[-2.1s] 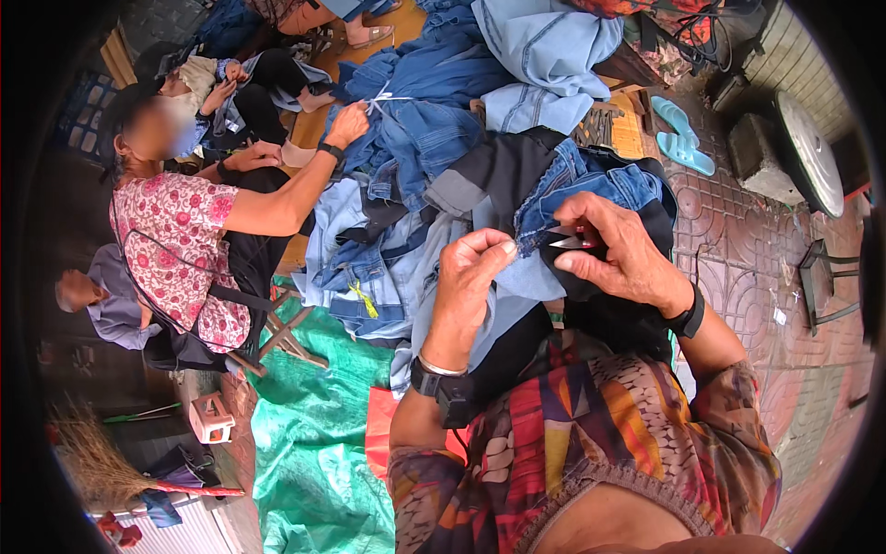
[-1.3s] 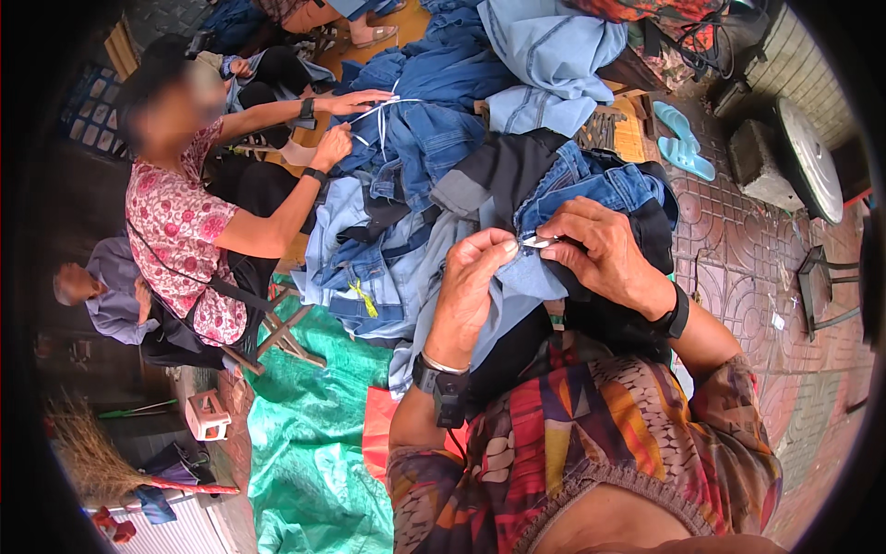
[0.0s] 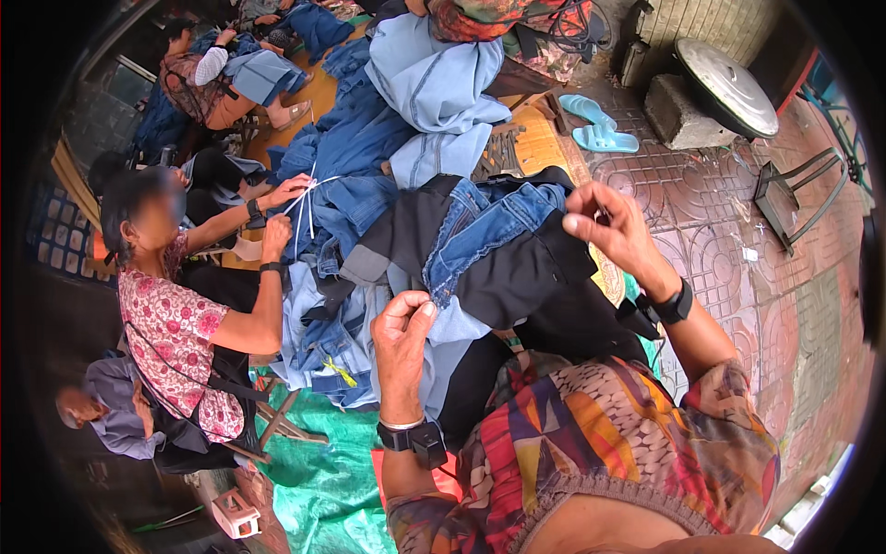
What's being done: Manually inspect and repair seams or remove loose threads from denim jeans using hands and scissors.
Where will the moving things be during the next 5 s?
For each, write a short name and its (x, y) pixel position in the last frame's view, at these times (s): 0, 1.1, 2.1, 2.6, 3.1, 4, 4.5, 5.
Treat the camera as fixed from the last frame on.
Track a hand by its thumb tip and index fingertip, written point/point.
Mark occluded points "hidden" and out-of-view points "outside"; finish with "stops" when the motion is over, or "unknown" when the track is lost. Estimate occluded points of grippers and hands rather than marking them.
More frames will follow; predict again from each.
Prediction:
small thread snips: (598, 217) (623, 310) (508, 180) (518, 179) (521, 178) (523, 180) (527, 180) (532, 180)
left hand: (432, 304)/(432, 298) (446, 327)/(439, 322) (445, 331)/(440, 323) (449, 334)/(443, 326) (450, 334)/(444, 326) stops
right hand: (567, 226)/(578, 215) (616, 335)/(624, 323) (500, 203)/(503, 192) (508, 204)/(504, 192) (508, 204)/(504, 193) (508, 204)/(504, 194) (511, 202)/(506, 192) (515, 202)/(509, 191)

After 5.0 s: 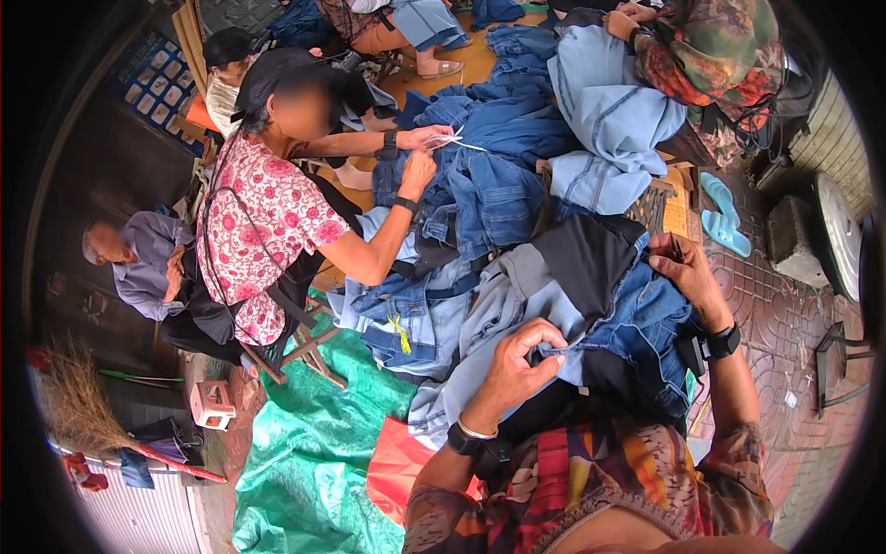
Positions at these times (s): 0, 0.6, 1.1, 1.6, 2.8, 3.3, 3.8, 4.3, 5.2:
inside-out jeans with black waistband: (581, 298) (581, 295) (580, 303) (577, 300) (570, 307) (570, 343) (565, 350) (586, 339) (612, 332)
small thread snips: (674, 248) (676, 250) (680, 254) (686, 256) (679, 332) (768, 341) (696, 335) (651, 221) (679, 224)
right hand: (653, 260)/(650, 248) (654, 261)/(652, 250) (657, 264)/(655, 253) (661, 264)/(660, 252) (661, 357)/(659, 321) (748, 340)/(749, 335) (661, 372)/(676, 307) (648, 247)/(632, 236) (656, 236)/(656, 250)

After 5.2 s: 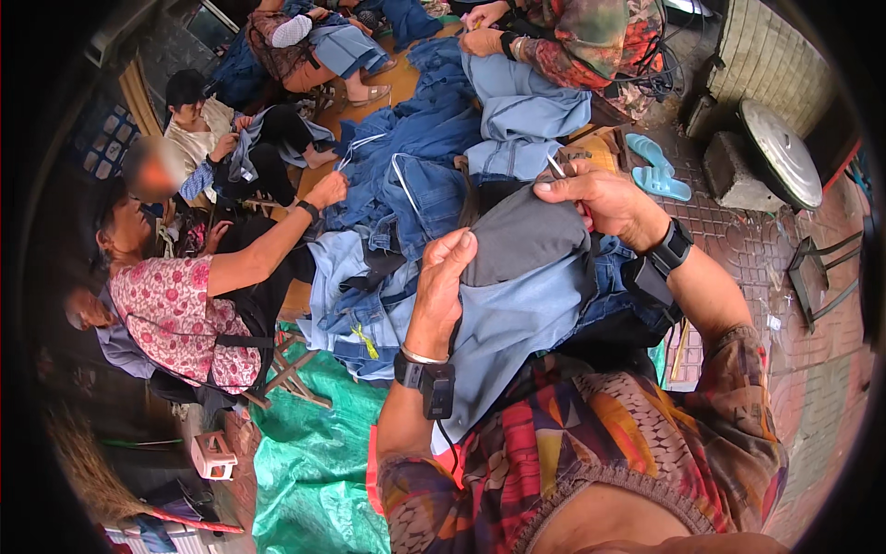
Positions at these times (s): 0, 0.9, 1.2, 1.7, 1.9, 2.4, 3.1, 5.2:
inside-out jeans with black waistband: (526, 284) (534, 297) (533, 295) (566, 280) (559, 288) (566, 281) (379, 395) (276, 347)
small thread snips: (559, 170) (642, 221) (625, 261) (595, 321) (629, 286) (618, 303) (598, 331) hidden
left hand: (470, 234)/(485, 234) (514, 374)/(530, 365) (522, 377)/(529, 359) (534, 291)/(512, 216) (526, 291)/(502, 220) (514, 313)/(482, 235) (534, 332)/(528, 294) (148, 423)/(135, 386)
right hand: (537, 186)/(546, 200) (616, 240)/(617, 224) (601, 273)/(607, 259) (585, 327)/(578, 307) (597, 298)/(598, 264) (608, 245)/(598, 222) (564, 356)/(555, 322) (442, 88)/(435, 74)

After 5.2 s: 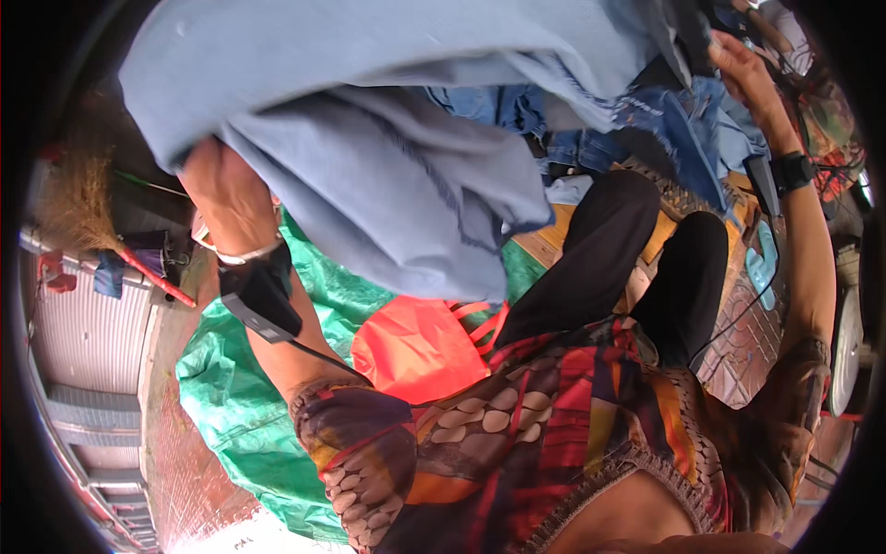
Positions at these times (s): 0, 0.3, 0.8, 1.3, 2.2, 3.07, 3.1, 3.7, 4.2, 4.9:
inside-out jeans with black waistband: (415, 118) (354, 145) (299, 252) (409, 247) (394, 225) (417, 189) stops
small thread snips: hidden (693, 120) (711, 179) (695, 209) (727, 254) (720, 271) (719, 271) (719, 273) (721, 257) (690, 214)
blue denim jeans: (523, 101) (523, 101) (523, 101) (523, 101) (523, 101) (523, 101) (523, 101) (554, 97) (570, 24) (682, 81)
left hand: (197, 92)/(216, 49) (219, 26)/(222, 13) (229, 165)/(221, 155) (451, 169)/(428, 133) (442, 286)/(413, 278) (557, 190)/(541, 170) (559, 180)/(540, 157) (544, 102)/(528, 101) outside outside
right hand: (710, 53)/(704, 39) (679, 138)/(686, 133) (698, 178)/(698, 179) (675, 210)/(677, 213) (713, 241)/(715, 234) (711, 251)/(714, 243) (710, 251)/(712, 243) (711, 253)/(715, 244) (707, 241)/(712, 234) (764, 93)/(750, 80)

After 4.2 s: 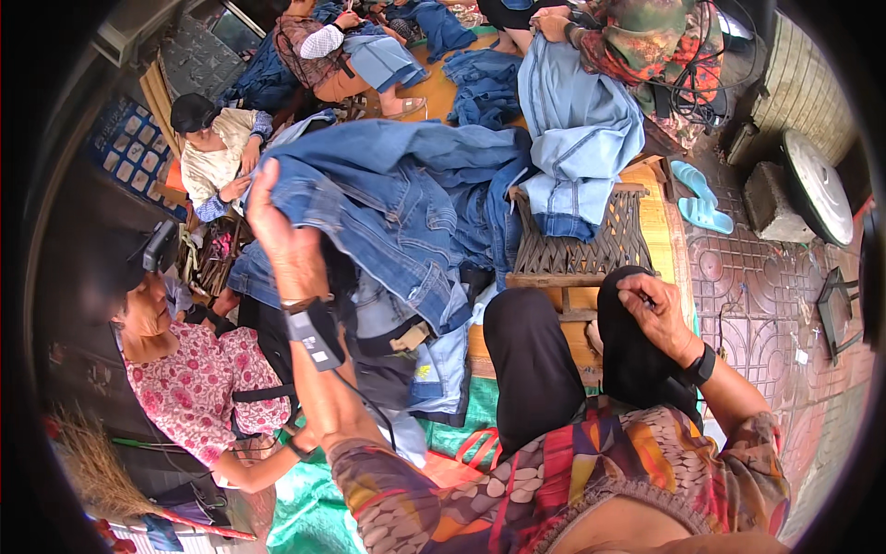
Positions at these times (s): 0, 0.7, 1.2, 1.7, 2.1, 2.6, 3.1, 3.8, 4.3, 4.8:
small thread snips: (647, 301) (600, 273) (572, 258) (592, 309) (628, 266) (653, 298) (658, 311) (658, 296) (655, 296) (745, 344)
blue denim jeans: (381, 215) (483, 279) (470, 266) (481, 324) (460, 344) stops
folding stool with gray woven seat: (579, 238) (579, 238) (614, 231) (601, 237) (589, 245) (590, 266) (618, 263) (623, 245) stops
light wooden stool with black strap: hidden hidden hidden hidden hidden (596, 415) (595, 466) hidden hidden (601, 488)
left hand: (272, 164)/(275, 153) (377, 187)/(373, 153) (294, 191)/(308, 173) (486, 318)/(451, 294) (590, 401)/(592, 385) (594, 443)/(600, 440) (579, 480)/(575, 466) (561, 512)/(569, 494) (532, 552)/(531, 539) (534, 522)/(537, 510)
right hand: (626, 297)/(626, 288) (588, 152)/(567, 137) (577, 266)/(580, 260) (593, 315)/(590, 312) (627, 273)/(631, 260) (659, 309)/(640, 266) (660, 328)/(643, 284) (650, 310)/(639, 285) (647, 311)/(637, 288) (725, 352)/(730, 341)

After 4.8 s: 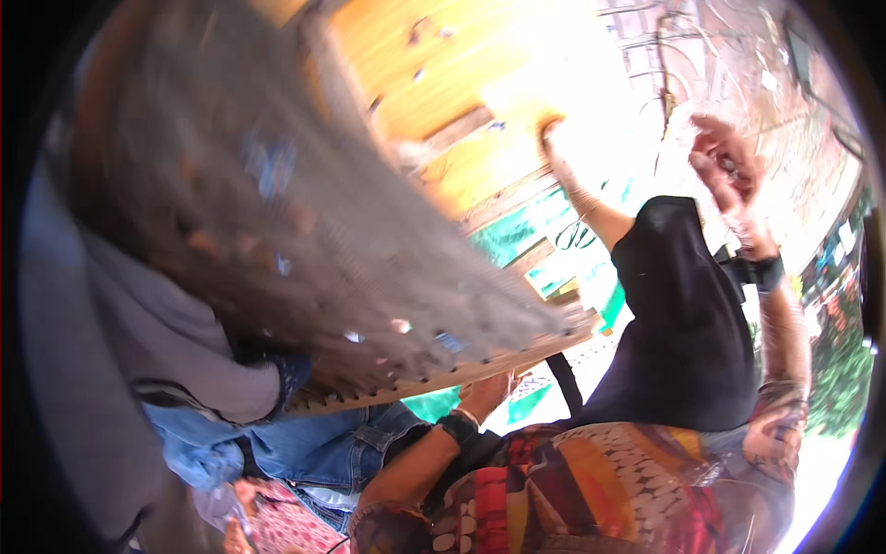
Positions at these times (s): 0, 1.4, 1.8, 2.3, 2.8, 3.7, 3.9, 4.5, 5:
small thread snips: (730, 166) hidden hidden hidden hidden (610, 287) (643, 264) (684, 75) (659, 68)
light wooden stool with black strap: (547, 284) hidden hidden hidden hidden hidden hidden (500, 312) (516, 320)
pink slip-on shoe: hidden (538, 309) (541, 308) (561, 302) (677, 126) (623, 52) stops
pink slip-on shoe: hidden (672, 364) (672, 364) (672, 364) (672, 364) (602, 268) (640, 252) (623, 132) (623, 132)
right hand: (688, 170)/(692, 131) (505, 318)/(510, 319) (515, 305)/(513, 312) (547, 306)/(548, 310) (680, 163)/(684, 158) (608, 272)/(602, 277) (637, 246)/(633, 247) (653, 71)/(652, 55) (622, 71)/(616, 52)

